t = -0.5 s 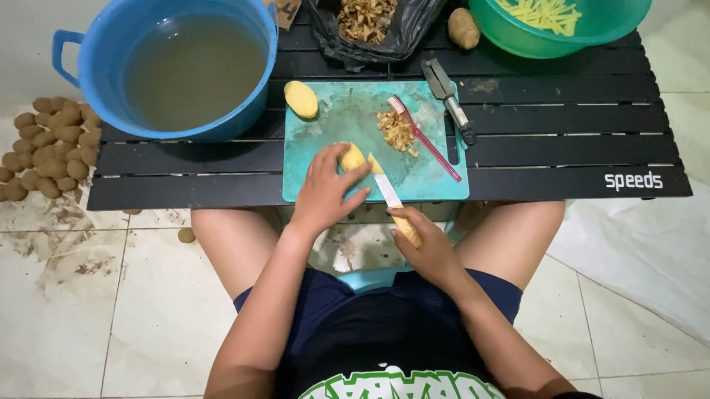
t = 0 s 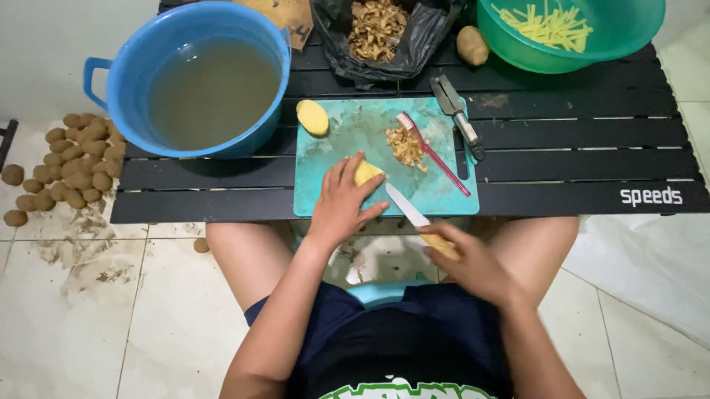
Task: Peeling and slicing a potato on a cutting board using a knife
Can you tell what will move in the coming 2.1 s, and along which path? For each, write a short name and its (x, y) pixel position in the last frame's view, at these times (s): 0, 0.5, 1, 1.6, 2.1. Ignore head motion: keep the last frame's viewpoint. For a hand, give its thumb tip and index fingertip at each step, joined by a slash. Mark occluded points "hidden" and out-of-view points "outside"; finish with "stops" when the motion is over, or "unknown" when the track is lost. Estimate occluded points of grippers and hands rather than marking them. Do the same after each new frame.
knife with yellow-orange handle: (425, 226) (516, 162) (510, 159) stops
red toothbrush: (433, 153) (433, 153) (433, 153) (445, 124) (444, 126)
left hand: (387, 204)/(381, 178) (374, 194)/(365, 168) (376, 194)/(365, 169) stops
right hand: (426, 248)/(419, 226) (508, 183)/(526, 171) (450, 174)/(460, 159) (451, 140)/(452, 135) (385, 143)/(384, 132)

